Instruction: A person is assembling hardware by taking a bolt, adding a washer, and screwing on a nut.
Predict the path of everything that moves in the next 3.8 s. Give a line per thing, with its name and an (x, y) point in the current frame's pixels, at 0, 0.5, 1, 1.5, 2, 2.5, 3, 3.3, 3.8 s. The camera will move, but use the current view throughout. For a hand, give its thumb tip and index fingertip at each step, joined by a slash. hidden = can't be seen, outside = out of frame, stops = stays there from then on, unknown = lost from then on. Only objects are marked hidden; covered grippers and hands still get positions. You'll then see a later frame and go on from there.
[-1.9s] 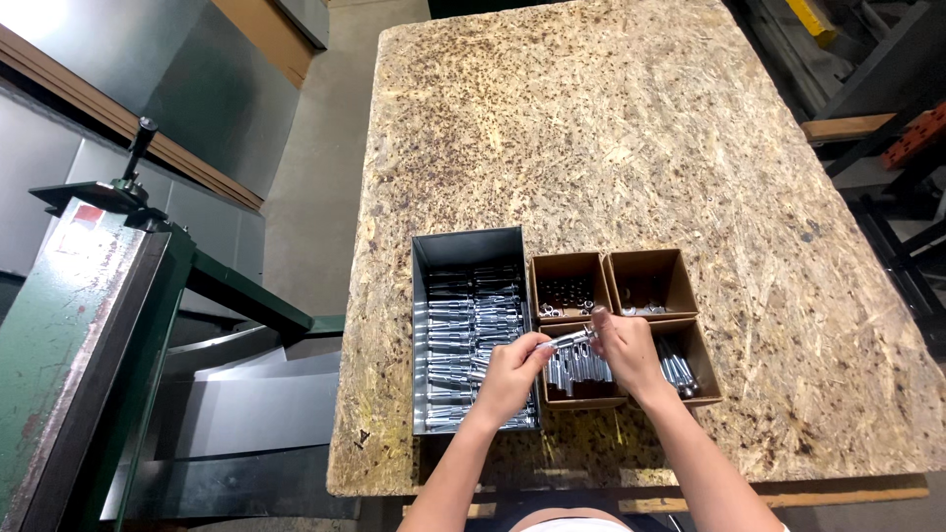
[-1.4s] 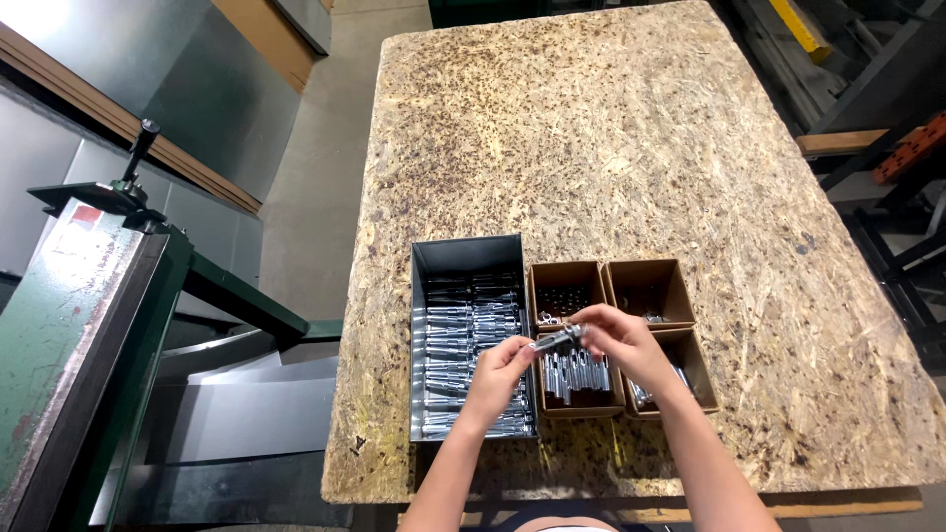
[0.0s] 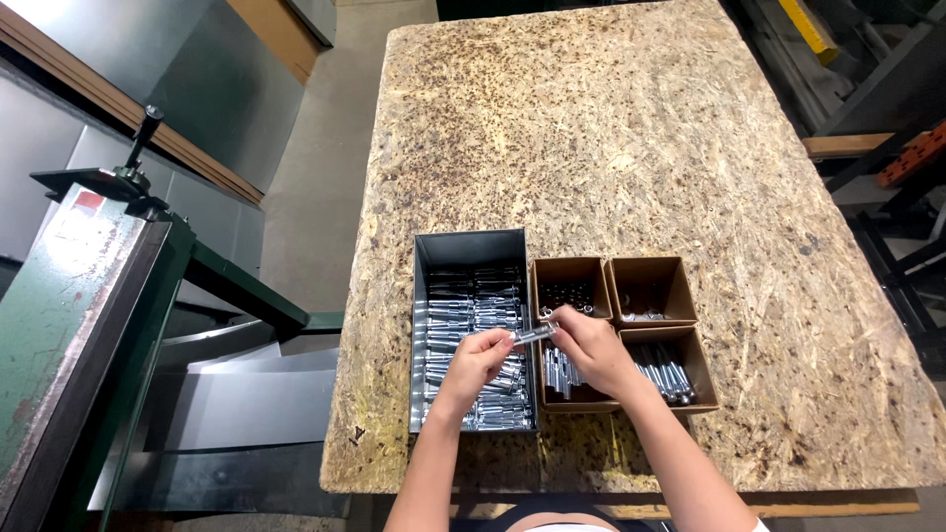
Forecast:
left hand: (511, 338)/(523, 350) (513, 340)/(523, 345) (511, 339)/(524, 342) (492, 350)/(494, 346) (485, 353)/(493, 349) (468, 370)/(472, 356) (479, 381)/(481, 359) (486, 383)/(494, 369) (501, 386)/(498, 369)
right hand: (553, 329)/(551, 333) (556, 319)/(566, 354) (545, 325)/(555, 340) (544, 330)/(548, 341) (577, 328)/(578, 345) (613, 322)/(607, 334) (620, 324)/(618, 337) (615, 323)/(613, 336) (599, 346)/(598, 346)

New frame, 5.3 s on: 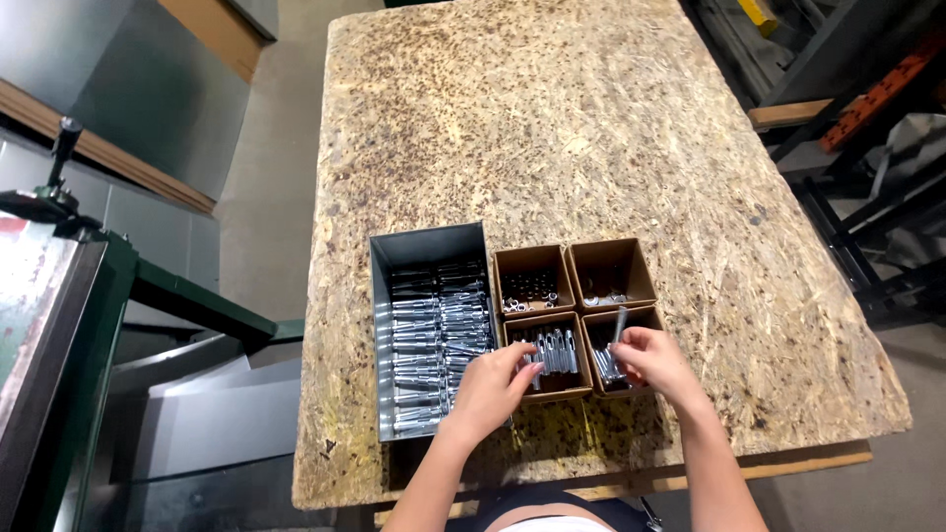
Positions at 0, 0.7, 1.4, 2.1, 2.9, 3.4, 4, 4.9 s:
silver anchor bolt: (618, 330) (509, 353) (491, 352) (496, 343) (511, 348) (492, 348) (497, 353) (516, 334)
left hand: (538, 366)/(538, 354) (483, 355)/(492, 375) (467, 351)/(482, 377) (472, 348)/(481, 357) (498, 358)/(502, 360) (481, 358)/(485, 363) (485, 363)/(490, 369) (504, 345)/(508, 351)
right hand: (611, 349)/(618, 355) (523, 365)/(519, 365) (540, 372)/(535, 374) (526, 349)/(518, 329) (556, 315)/(545, 289) (583, 287)/(588, 283) (593, 282)/(598, 281) (559, 300)/(557, 294)

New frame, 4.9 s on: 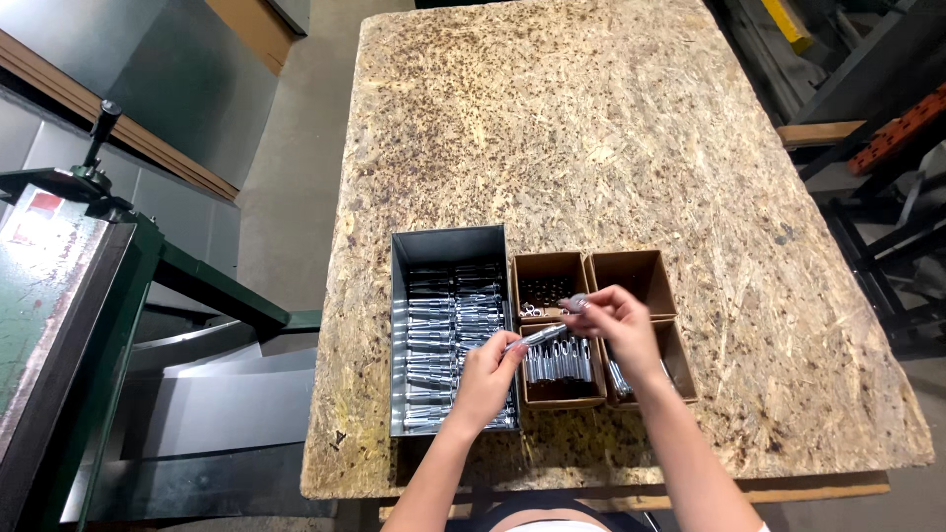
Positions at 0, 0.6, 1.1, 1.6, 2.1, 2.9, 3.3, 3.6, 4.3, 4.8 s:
silver anchor bolt: (537, 337) (517, 324) (495, 326) (488, 330) (496, 329) (499, 326) (519, 329) (527, 333) stops
metal washer: (576, 303) (531, 312) (513, 313) (502, 317) (512, 318) (514, 317) (534, 323) (545, 327) hidden hidden
small hex nut: hidden hidden hidden hidden hidden (526, 287) (546, 313) (551, 324) (551, 326) (558, 326)
left hand: (525, 348)/(528, 354) (506, 336)/(514, 345) (477, 336)/(491, 344) (469, 341)/(483, 347) (476, 341)/(491, 349) (480, 338)/(494, 348) (499, 339)/(511, 350) (504, 340)/(516, 355) (510, 342)/(514, 341) (513, 340)/(522, 346)
right hand: (582, 307)/(580, 300) (541, 338)/(530, 307) (533, 305)/(533, 292) (535, 295)/(535, 287) (526, 312)/(524, 306) (524, 294)/(524, 282) (547, 323)/(543, 304) (548, 333)/(548, 315) (550, 308)/(561, 342) (562, 306)/(567, 344)

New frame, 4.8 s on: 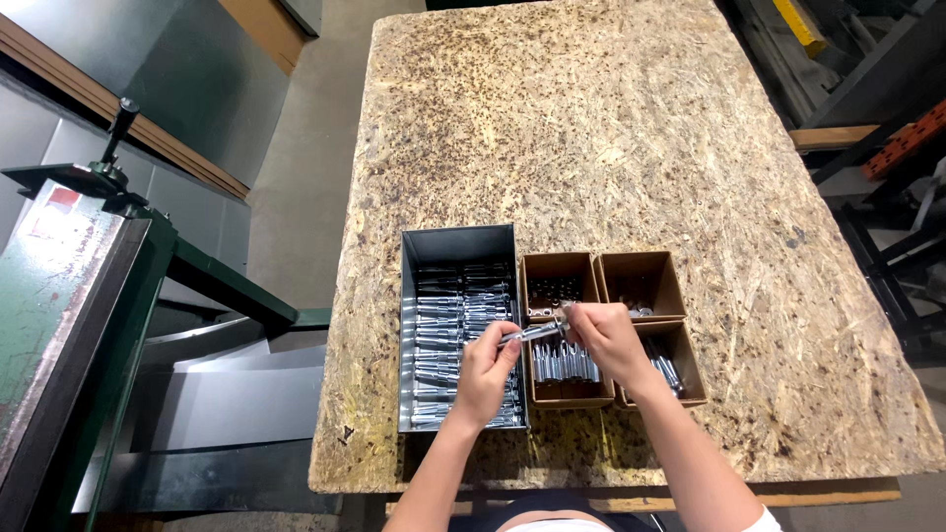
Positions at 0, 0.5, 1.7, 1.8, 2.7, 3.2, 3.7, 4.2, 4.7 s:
silver anchor bolt: (534, 332) (536, 331) (514, 337) (509, 330) hidden hidden hidden hidden hidden
silver anchor bolt: hidden hidden hidden hidden hidden hidden hidden (638, 345) (527, 339)
left hand: (520, 338)/(528, 345) (523, 332)/(526, 345) (502, 335)/(503, 350) (491, 337)/(492, 350) (481, 306)/(484, 306) (491, 314)/(492, 310) (548, 372)/(553, 364) (581, 388)/(588, 372) (500, 346)/(509, 363)
right hand: (568, 306)/(573, 344) (578, 314)/(564, 314) (534, 319)/(548, 352) (533, 315)/(542, 343) (598, 297)/(589, 299) (643, 341)/(640, 334) (624, 364)/(647, 362) (635, 348)/(631, 347) (565, 351)/(563, 339)

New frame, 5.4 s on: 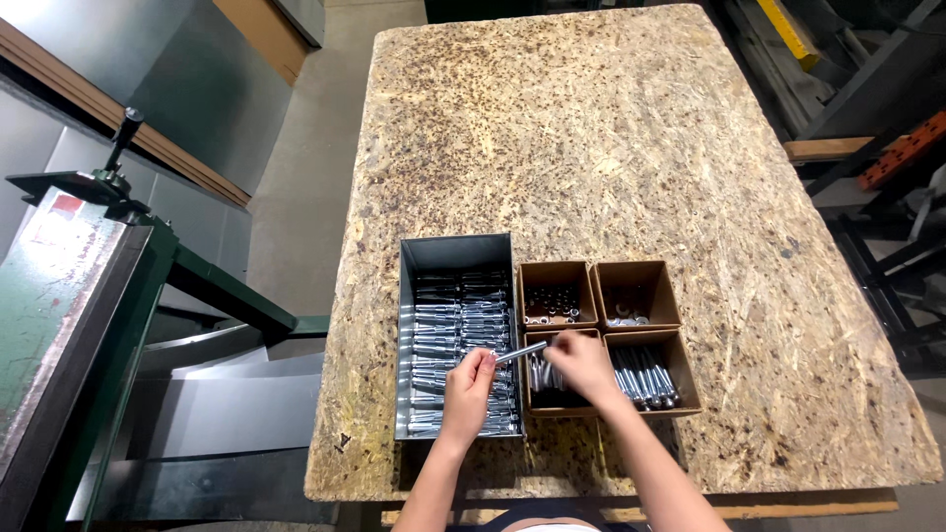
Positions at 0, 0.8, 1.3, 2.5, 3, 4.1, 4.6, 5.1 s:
silver anchor bolt: (520, 352) (536, 346) (528, 348) (525, 361) (523, 361) (540, 326) (533, 332) (492, 320)
metal washer: hidden hidden hidden hidden hidden (561, 315) (551, 325) (509, 311)
left hand: (493, 356)/(499, 374) (529, 361)/(534, 351) (513, 354)/(518, 356) (508, 368)/(516, 370) (507, 366)/(513, 371) (518, 336)/(527, 338) (512, 337)/(524, 343) (473, 327)/(488, 333)
right hand: (547, 351)/(547, 351) (538, 351)/(529, 342) (609, 301)/(616, 301) (621, 297)/(628, 298) (616, 292)/(624, 296) (571, 332)/(566, 311) (552, 337)/(549, 309) (520, 310)/(523, 295)

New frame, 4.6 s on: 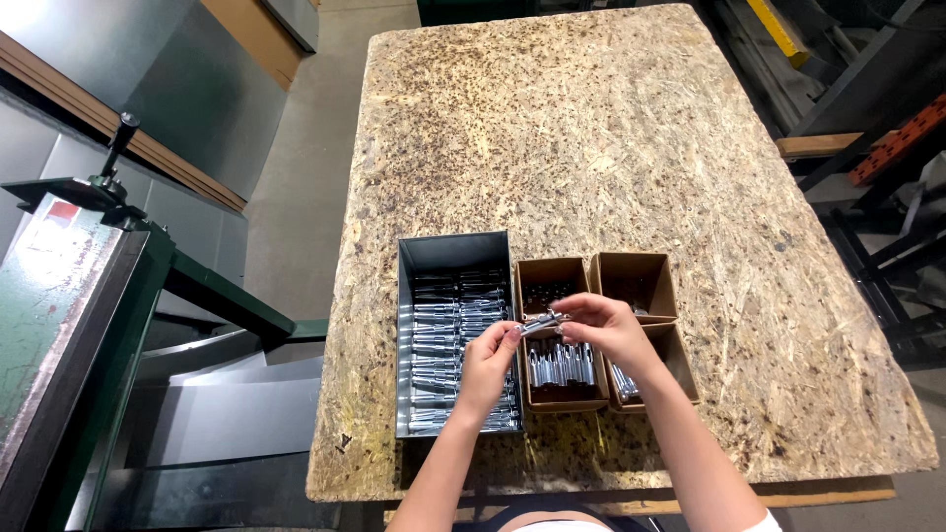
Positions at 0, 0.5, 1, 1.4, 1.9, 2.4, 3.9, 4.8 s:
silver anchor bolt: (538, 325) (498, 315) (491, 317) (514, 318) (529, 325) (538, 331) (543, 329) (528, 337)
metal washer: (556, 318) (513, 305) (506, 309) (527, 314) (547, 320) hidden hidden hidden
small hex nut: hidden hidden hidden (543, 311) (553, 319) (560, 326) (565, 323) (553, 322)
left hand: (518, 330)/(530, 336) (479, 321)/(493, 327) (471, 324)/(483, 328) (493, 326)/(504, 331) (508, 331)/(518, 340) (519, 334)/(529, 340) (523, 331)/(531, 342) (531, 346)/(534, 331)
right hand: (557, 329)/(554, 302) (523, 306)/(525, 292) (532, 298)/(533, 294) (536, 317)/(539, 297) (549, 328)/(548, 311) (561, 312)/(573, 336) (565, 308)/(572, 338) (556, 316)/(564, 334)

